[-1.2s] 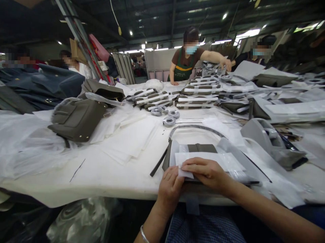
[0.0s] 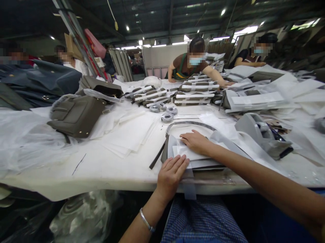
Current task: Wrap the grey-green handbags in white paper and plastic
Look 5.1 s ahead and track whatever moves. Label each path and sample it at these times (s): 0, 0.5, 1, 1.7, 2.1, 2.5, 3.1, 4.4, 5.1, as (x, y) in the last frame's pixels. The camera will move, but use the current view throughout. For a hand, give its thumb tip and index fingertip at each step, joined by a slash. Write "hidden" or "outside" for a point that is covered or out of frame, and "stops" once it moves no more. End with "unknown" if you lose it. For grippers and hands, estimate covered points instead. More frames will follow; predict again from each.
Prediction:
left hand: (183, 169)/(189, 160) (183, 169)/(189, 160) (183, 171)/(189, 160) (182, 169)/(189, 160) (184, 172)/(188, 162) (182, 172)/(185, 169) (183, 168)/(185, 157) stops
right hand: (180, 141)/(177, 139) (189, 157)/(181, 149) (195, 187)/(184, 185) (205, 197)/(193, 196) (197, 165)/(188, 165) (185, 152)/(183, 154) (179, 150)/(182, 148) (296, 115)/(290, 126) (301, 164)/(297, 165)

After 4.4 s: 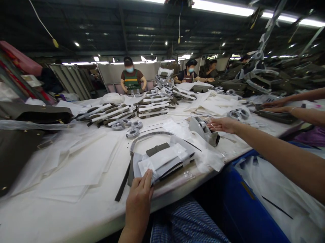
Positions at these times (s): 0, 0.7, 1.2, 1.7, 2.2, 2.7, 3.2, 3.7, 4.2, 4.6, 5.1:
grey-green handbag wrapped in white paper: (161, 159) (162, 160) (161, 159) (161, 162) (161, 162) (161, 162) (161, 159) (172, 143) (156, 163) (163, 157) (156, 149)
piece of clear tape: hidden (222, 145) (191, 156) (148, 168) (148, 167) (149, 169) (146, 163) (146, 165) (146, 166) (149, 168) (138, 166)
left hand: (149, 184)/(152, 169) (149, 183)/(152, 170) (149, 185)/(151, 170) (151, 183)/(151, 170) (152, 182)/(152, 175) (151, 184)/(154, 176) (150, 186)/(154, 177) (169, 140)/(172, 132) unknown
right hand: (212, 115)/(212, 122) (225, 145)/(224, 147) (196, 158)/(194, 157) (150, 166)/(150, 164) (148, 166)/(147, 164) (148, 167)/(147, 158) (140, 155)/(144, 153) (147, 162)/(142, 161) (140, 152)/(140, 154) (179, 142)/(178, 136) (175, 134)/(178, 125)

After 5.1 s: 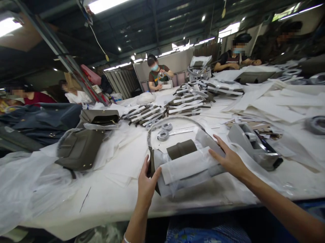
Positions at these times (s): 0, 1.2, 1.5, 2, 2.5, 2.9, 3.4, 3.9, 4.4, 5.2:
grey-green handbag wrapped in white paper: (186, 162) (185, 160) (187, 164) (192, 167) (194, 165) (166, 158) (173, 160) (174, 171) (171, 179) (174, 188)
coiled strap in plastic wrap: (163, 135) (166, 127) (167, 138) (165, 142) (164, 139) (152, 126) (157, 138) (161, 140) (156, 143) (165, 140)
small cardboard strip: hidden hidden hidden hidden hidden hidden hidden (192, 143) (194, 137) (171, 153)
left hand: (159, 166)/(149, 156) (168, 128)/(166, 129) (170, 122)/(170, 132) (177, 131)/(178, 135) (175, 130)/(177, 132) (159, 115)/(154, 111) (161, 131)/(157, 125) (164, 137)/(161, 128) (156, 142)/(155, 133) (168, 148)/(165, 138)
right hand: (210, 149)/(213, 136) (211, 155)/(211, 142) (193, 158)/(188, 148) (191, 126)/(184, 136) (189, 121)/(182, 129) (203, 134)/(200, 134) (195, 139)/(196, 139) (198, 143)/(200, 144) (199, 138)/(197, 139) (166, 155)/(163, 159)

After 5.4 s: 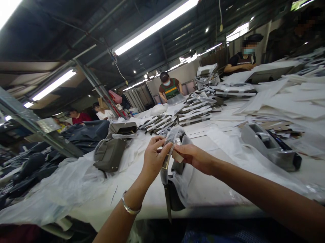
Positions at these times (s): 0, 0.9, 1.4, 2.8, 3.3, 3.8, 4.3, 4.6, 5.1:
coiled strap in plastic wrap: (174, 143) (172, 145) (175, 149) (169, 152) (166, 151) (166, 152) (167, 151) (172, 149) (171, 151)
small cardboard strip: (177, 157) (159, 147) (168, 151) (167, 152) (161, 154) (162, 154) (162, 154) (168, 155) (172, 152)
piece of clear tape: hidden hidden hidden hidden hidden hidden (290, 171) (219, 156) (169, 153)
left hand: (171, 145)/(172, 143) (166, 152)/(161, 146) (165, 153)/(164, 148) (168, 154)/(165, 145) (167, 152)/(163, 147) (167, 153)/(161, 147) (167, 152)/(163, 146) (170, 153)/(166, 148) (172, 156)/(168, 149)
right hand: (174, 146)/(172, 154) (171, 144)/(168, 155) (167, 154)/(166, 154) (168, 153)/(163, 151) (270, 140)/(270, 141) (284, 139)/(280, 143) (286, 167)/(288, 171) (224, 159)/(221, 159) (170, 153)/(178, 161)

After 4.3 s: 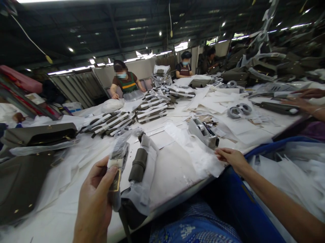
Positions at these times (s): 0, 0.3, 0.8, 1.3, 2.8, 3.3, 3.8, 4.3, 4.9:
grey-green handbag wrapped in white paper: (138, 175) (137, 178) (138, 185) (140, 186) (138, 170) (138, 169) stops
coiled strap in plastic wrap: (122, 157) (129, 154) (127, 156) (130, 157) (127, 169) (128, 166) (131, 163) stops
small cardboard strip: (115, 163) (123, 163) (129, 158) (135, 159) (123, 166) (125, 162) (127, 157) stops
brown hang tag with string and small sleeve: hidden hidden hidden hidden hidden (214, 122) (213, 103) (196, 151) (178, 159)
piece of clear tape: (215, 150) (177, 153) (122, 164) (130, 164) hidden hidden hidden hidden hidden
left hand: (119, 164)/(113, 156) (122, 164)/(118, 157) (126, 168)/(120, 158) (129, 170)/(124, 159) (125, 167)/(118, 161) unknown
right hand: (214, 148)/(214, 150) (181, 155)/(178, 155) (123, 165)/(135, 172) (131, 167)/(126, 163) (156, 158)/(152, 158) (218, 127)/(214, 127) (216, 98)/(214, 100) (186, 130)/(183, 135) (181, 148)/(177, 144)

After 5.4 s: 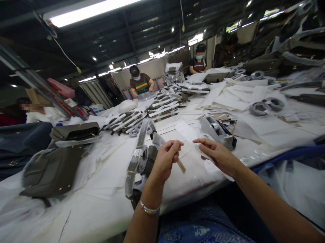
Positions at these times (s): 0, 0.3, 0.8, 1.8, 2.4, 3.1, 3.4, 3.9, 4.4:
brown hang tag with string and small sleeve: (184, 159) (186, 158) (190, 162) (204, 159) (198, 149) (184, 159) (183, 159) (189, 160) (191, 154)
left hand: (180, 140)/(183, 146) (180, 140)/(183, 145) (173, 136)/(175, 140) (198, 162)/(200, 154) (193, 148)/(195, 150) (181, 148)/(181, 157) (180, 145)/(184, 151) (191, 148)/(195, 155) (195, 154)/(199, 161)
right hand: (198, 145)/(193, 142) (199, 150)/(193, 146) (191, 161)/(187, 156) (209, 154)/(204, 144) (212, 154)/(208, 148) (211, 162)/(204, 156) (214, 158)/(208, 152) (206, 165)/(201, 157) (197, 169)/(195, 152)

